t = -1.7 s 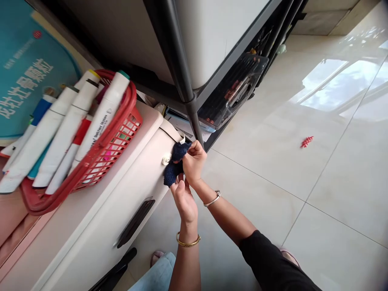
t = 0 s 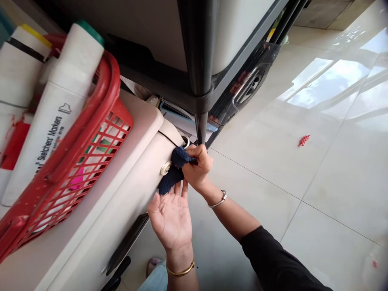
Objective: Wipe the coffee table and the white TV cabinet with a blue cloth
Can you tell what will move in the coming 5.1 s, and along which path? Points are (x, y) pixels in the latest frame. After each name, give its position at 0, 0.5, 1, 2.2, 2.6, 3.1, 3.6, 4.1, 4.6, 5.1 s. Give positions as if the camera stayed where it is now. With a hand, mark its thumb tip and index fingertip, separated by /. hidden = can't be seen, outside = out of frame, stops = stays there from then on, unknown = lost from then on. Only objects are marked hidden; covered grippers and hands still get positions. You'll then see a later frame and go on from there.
dark blue cloth: (175, 170) (177, 171) (174, 172) (173, 178) (172, 179) (174, 181) (175, 181) (172, 182) stops
left hand: (154, 190)/(167, 171) (159, 192)/(172, 175) (162, 198)/(174, 182) (157, 212)/(170, 193) (156, 216)/(168, 195) (160, 226)/(174, 208) (167, 213)/(176, 198) (162, 227)/(172, 205) (160, 232)/(176, 218) (166, 233)/(178, 211)

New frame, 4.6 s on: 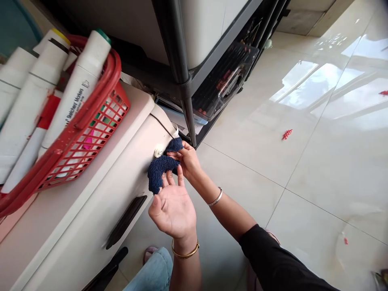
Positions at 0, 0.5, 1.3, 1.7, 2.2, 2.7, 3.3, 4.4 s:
dark blue cloth: (164, 164) (166, 163) (162, 162) (162, 166) (158, 168) (159, 172) (142, 172) (168, 151)
left hand: (153, 195)/(166, 184) (157, 195)/(168, 179) (153, 198)/(164, 182) (149, 197)/(160, 186) (150, 203)/(158, 189) (155, 207)/(161, 192) (155, 177)/(149, 169) (167, 163)/(173, 149)
right hand: (169, 141)/(179, 144) (170, 140)/(179, 142) (166, 137)/(178, 140) (166, 142)/(179, 141) (168, 141)/(180, 141) (169, 140)/(180, 141) (169, 142)/(180, 142) (174, 185)/(185, 178)

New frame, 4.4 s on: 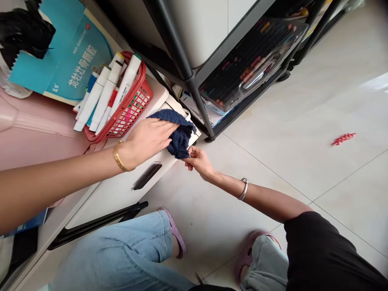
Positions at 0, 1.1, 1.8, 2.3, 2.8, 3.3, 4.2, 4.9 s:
dark blue cloth: (178, 133) (184, 138) (189, 135) (185, 126) (189, 128) (191, 128) (188, 121) (187, 115)
left hand: (173, 141)/(182, 132) (177, 146)/(184, 133) (183, 141)/(191, 126) (179, 135)/(187, 116) (185, 138)/(190, 120) (187, 141)/(193, 122) (188, 140)/(196, 119) (184, 129)/(197, 110)
right hand: (178, 159)/(189, 157) (179, 162)/(191, 161) (180, 156)/(192, 156) (181, 145)/(193, 147) (185, 148)/(199, 150) (188, 144)/(201, 147) (188, 130)/(191, 121) (186, 121)/(182, 118)

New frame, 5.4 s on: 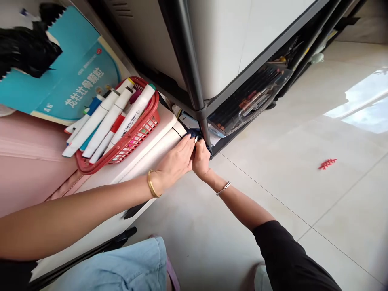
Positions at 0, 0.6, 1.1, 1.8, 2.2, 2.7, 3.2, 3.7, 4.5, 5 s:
dark blue cloth: (195, 136) (187, 148) (191, 145) (190, 146) (191, 147) (192, 147) (192, 147) (192, 147) (190, 142) (191, 144)
left hand: (193, 161)/(203, 139) (199, 170)/(192, 154) (193, 154)/(195, 155) (191, 156)/(195, 156) (192, 158)/(197, 157) (190, 160)/(197, 159) (190, 161)/(197, 159) (190, 162)/(197, 158) (190, 162)/(197, 153) (191, 163)/(198, 155)
right hand: (193, 146)/(189, 148) (194, 148)/(192, 143) (192, 146)/(194, 142) (192, 139)/(195, 144) (192, 141)/(197, 148) (192, 140)/(197, 149) (192, 140)/(197, 149) (191, 141)/(197, 149) (189, 136)/(194, 143) (191, 137)/(197, 146)

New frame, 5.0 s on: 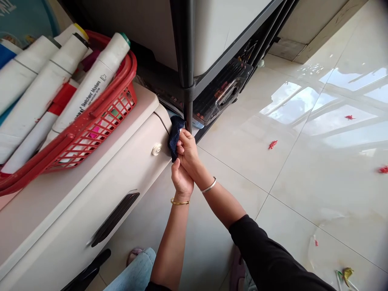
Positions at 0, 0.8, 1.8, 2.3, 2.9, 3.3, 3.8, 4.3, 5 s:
left hand: (177, 157)/(183, 148) (175, 159)/(181, 148) (165, 157)/(176, 149) (165, 160)/(171, 154) (166, 163)/(172, 155) (164, 164)/(170, 158) (167, 159)/(176, 152) (166, 160)/(171, 161) (162, 162)/(163, 166)
right hand: (175, 128)/(181, 138) (172, 125)/(179, 134) (172, 125)/(179, 132) (174, 125)/(179, 132) (176, 129)/(179, 136) (175, 125)/(178, 135) (174, 125)/(178, 132) (175, 124)/(177, 134) (174, 116)/(176, 128)

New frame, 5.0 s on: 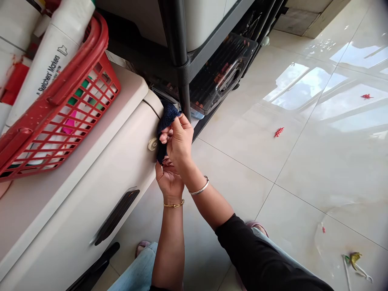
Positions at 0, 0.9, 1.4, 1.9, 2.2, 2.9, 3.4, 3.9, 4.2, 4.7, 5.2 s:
dark blue cloth: (166, 124) (170, 140) (169, 141) (172, 143) (172, 144) (170, 143) (170, 145) (166, 151) stops
left hand: (159, 157)/(161, 161) (162, 158)/(164, 162) (156, 164)/(162, 169) (162, 161)/(165, 167) (162, 162)/(164, 168) (161, 162)/(164, 168) (162, 165)/(166, 171) (159, 165)/(164, 172) (165, 164)/(168, 170) (166, 160)/(166, 169) (165, 160)/(165, 168)
right hand: (168, 105)/(171, 119) (173, 123)/(177, 132) (169, 130)/(177, 132) (172, 136)/(180, 136) (171, 136)/(179, 137) (170, 139)/(175, 140) (167, 143)/(168, 134) (172, 143)/(164, 144) (172, 136)/(160, 139) (174, 136)/(166, 145) (173, 138)/(166, 146)

